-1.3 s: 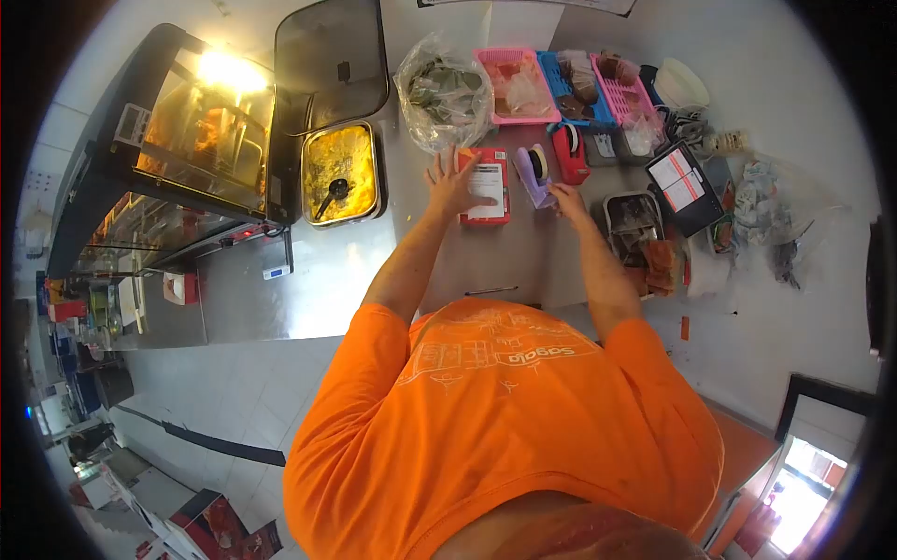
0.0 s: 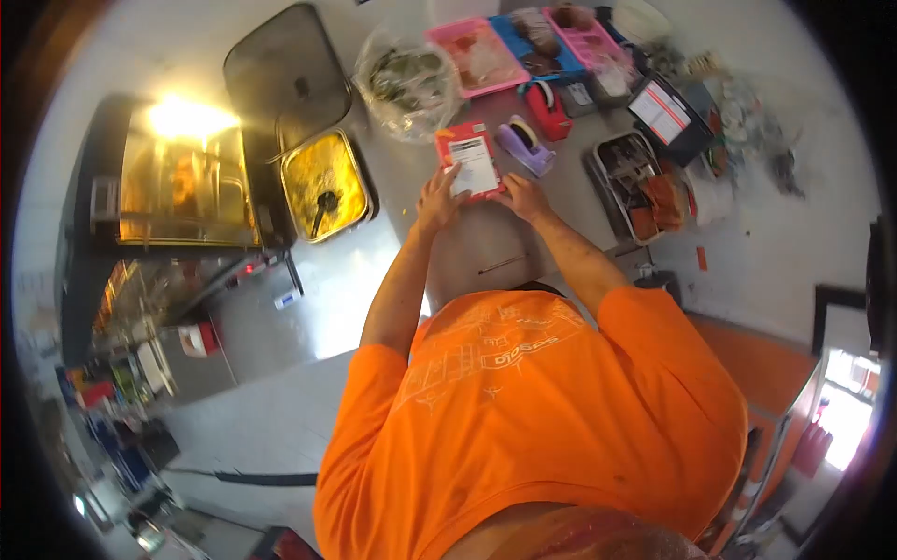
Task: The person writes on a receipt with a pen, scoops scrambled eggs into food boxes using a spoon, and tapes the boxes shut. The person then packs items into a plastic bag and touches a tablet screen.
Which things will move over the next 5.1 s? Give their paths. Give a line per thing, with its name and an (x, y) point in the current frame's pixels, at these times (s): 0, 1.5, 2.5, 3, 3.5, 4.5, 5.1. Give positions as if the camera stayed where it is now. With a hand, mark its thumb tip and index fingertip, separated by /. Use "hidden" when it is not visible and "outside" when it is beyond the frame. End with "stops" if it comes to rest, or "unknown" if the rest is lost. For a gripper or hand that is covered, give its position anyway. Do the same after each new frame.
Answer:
stack of red food boxes with receipt: (469, 162) (485, 189) (463, 197) stops
small clear plastic glove: hidden hidden (555, 89) (528, 148) (453, 235) (468, 144) (446, 176)
bunch of clear plastic gloves: (611, 77) (617, 76) (619, 121) (588, 97) (619, 73) (615, 81) (615, 81)
left hand: (470, 195)/(457, 164) (481, 179)/(471, 155) (565, 103)/(556, 93) (537, 156)/(534, 138) (456, 247)/(449, 231) (446, 194)/(442, 177) (443, 192)/(444, 185)
right hand: (490, 201)/(505, 182) (619, 72)/(619, 73) (601, 124)/(600, 107) (604, 92)/(602, 81) (597, 81)/(606, 88) (482, 148)/(474, 140) (456, 176)/(455, 174)

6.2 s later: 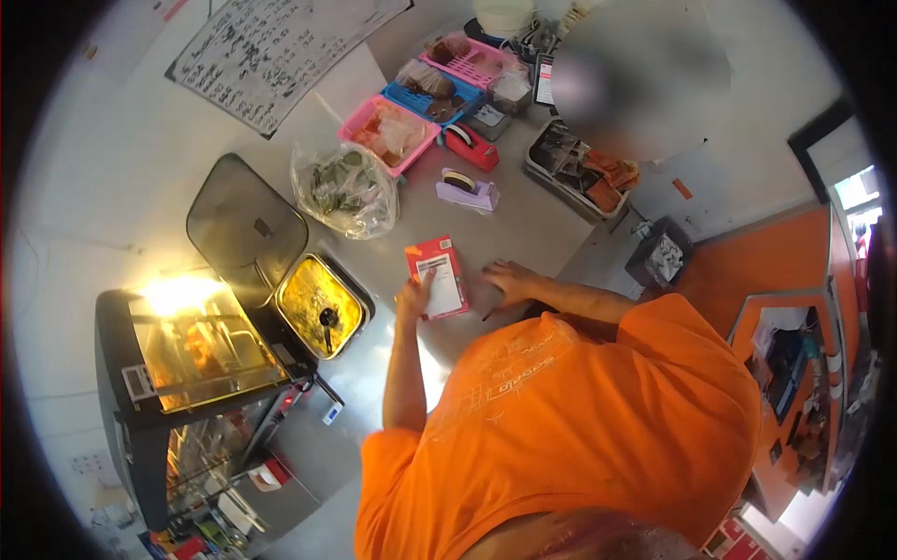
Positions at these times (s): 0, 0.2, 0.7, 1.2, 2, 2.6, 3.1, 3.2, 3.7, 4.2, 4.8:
stack of red food boxes with receipt: (437, 277) (437, 281) (477, 277) (480, 272) stops
large clear plastic bag: hidden hidden hidden (659, 131) (692, 87) (614, 154) (419, 369) (397, 379) (374, 381) (444, 312) (460, 309)
left hand: (433, 270)/(426, 275) (432, 274)/(421, 280) (468, 272)/(458, 286) (461, 268)/(456, 279) (488, 197)/(469, 200) (543, 185)/(546, 184) (438, 356)/(426, 350) (438, 368)/(424, 365) (347, 448)/(359, 456) (371, 343)/(364, 325) (415, 383)/(419, 379)
right hand: (494, 309)/(481, 278) (515, 284)/(513, 276) (501, 103)/(509, 98) (667, 134)/(670, 139) (712, 73)/(711, 71) (681, 95)/(672, 86) (438, 352)/(441, 347) (423, 372)/(426, 363) (403, 299)/(402, 286) (485, 269)/(478, 263) (525, 313)/(521, 316)

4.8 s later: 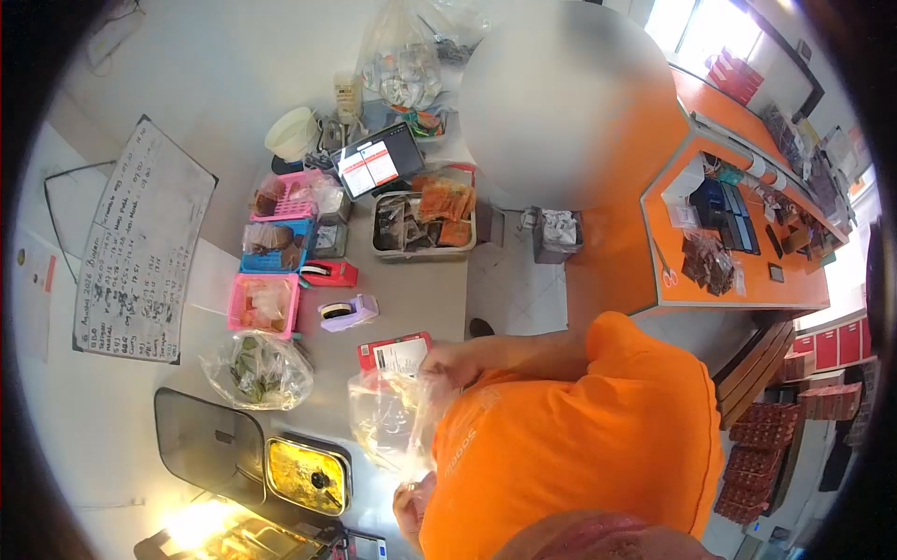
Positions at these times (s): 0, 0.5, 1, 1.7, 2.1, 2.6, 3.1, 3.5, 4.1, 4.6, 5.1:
stack of red food boxes with receipt: (397, 358) (397, 358) (397, 358) (397, 373) (386, 417) (382, 465) (393, 458) (393, 458) (393, 458) (393, 458) (391, 472)
large clear plastic bag: (392, 417) (373, 455) (383, 448) (385, 463) (386, 462) (401, 450) (412, 457) (398, 454) (420, 466) (425, 474) (393, 466)
left hand: (406, 492)/(407, 487) (353, 505)/(349, 496) (385, 496)/(387, 476) (385, 387)/(388, 373) (376, 465)/(364, 475) (423, 473)/(426, 464) (421, 491)/(423, 480) (422, 495)/(429, 490) (452, 514)/(444, 520) (438, 519)/(430, 514) (379, 514)/(359, 515)
right hand: (441, 386)/(440, 391) (381, 407)/(370, 404) (400, 447)/(382, 456) (388, 360)/(397, 368) (399, 384)/(384, 386) (387, 439)/(387, 442) (368, 426)/(344, 401) (352, 436)/(352, 422) (379, 440)/(368, 447) (380, 469)/(375, 476) (362, 443)/(358, 446)

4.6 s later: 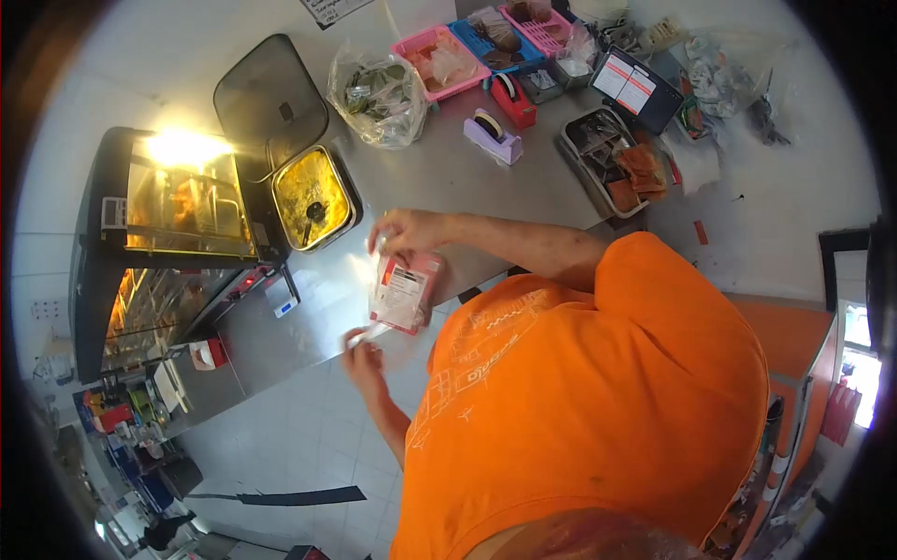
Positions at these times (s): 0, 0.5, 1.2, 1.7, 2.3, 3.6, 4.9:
stack of red food boxes with receipt: (405, 291) (394, 269) (429, 255) (463, 240) (531, 156) (493, 200) (493, 200)
large clear plastic bag: (398, 298) (395, 265) (432, 226) (463, 238) (486, 160) (472, 230) (497, 217)
left hand: (364, 338)/(364, 328) (344, 284)/(327, 267) (436, 250)/(418, 224) (471, 247)/(466, 226) (468, 116)/(479, 106) (487, 206)/(481, 219) (501, 212)/(503, 205)
right hand: (387, 255)/(376, 255) (413, 221)/(405, 219) (436, 248)/(415, 218) (424, 234)/(426, 230) (574, 197)/(578, 175) (534, 75)/(533, 74) (519, 193)/(514, 190)

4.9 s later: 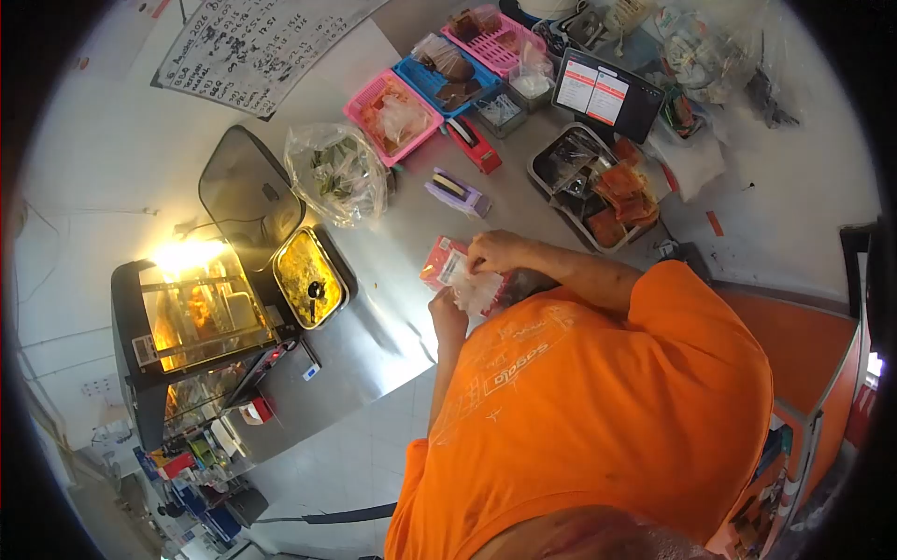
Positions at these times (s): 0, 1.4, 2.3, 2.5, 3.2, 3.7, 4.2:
large clear plastic bag: (469, 284) (452, 279) (451, 277) (451, 277) (449, 276) (466, 279) (460, 274)
left hand: (460, 296)/(462, 287) (463, 286)/(468, 285) (467, 282)/(473, 282) (464, 284)/(470, 288) (472, 283)/(475, 282) (475, 286)/(476, 281) (473, 275)/(474, 279)
right hand: (476, 272)/(473, 267) (472, 283)/(474, 282) (473, 285)/(478, 283) (475, 284)/(478, 280) (486, 275)/(487, 267) (541, 132)/(539, 116) (605, 89)/(598, 70)

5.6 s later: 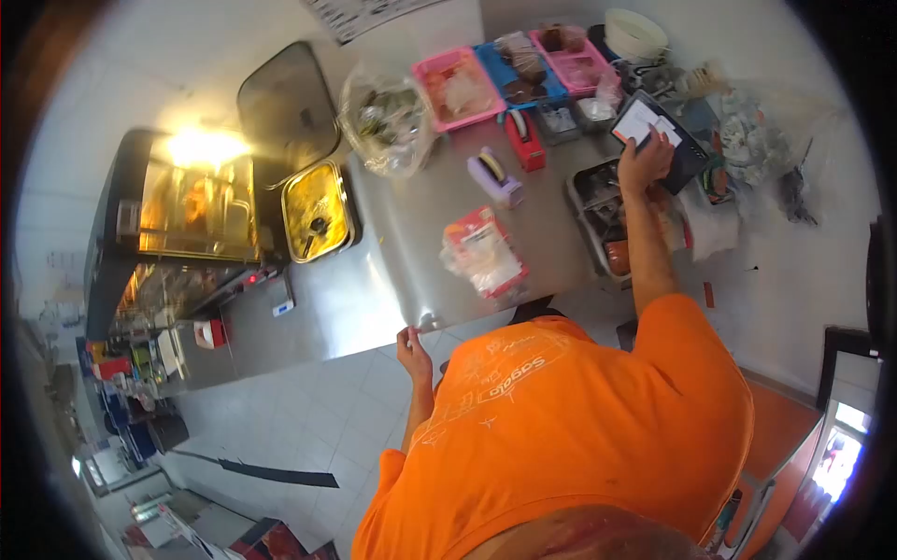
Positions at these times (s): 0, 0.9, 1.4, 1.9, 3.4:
open box of fried chicken and rice: (209, 333) (209, 333) (216, 334) (300, 344) (378, 291)
left hand: (410, 330)/(414, 328) (320, 437)/(326, 435) (320, 465)/(326, 463) (281, 425)/(282, 422) (397, 283)/(393, 270)
right hand: (634, 137)/(653, 124) (226, 357)/(232, 355) (224, 342)/(230, 342) (315, 343)/(322, 340) (624, 155)/(631, 136)

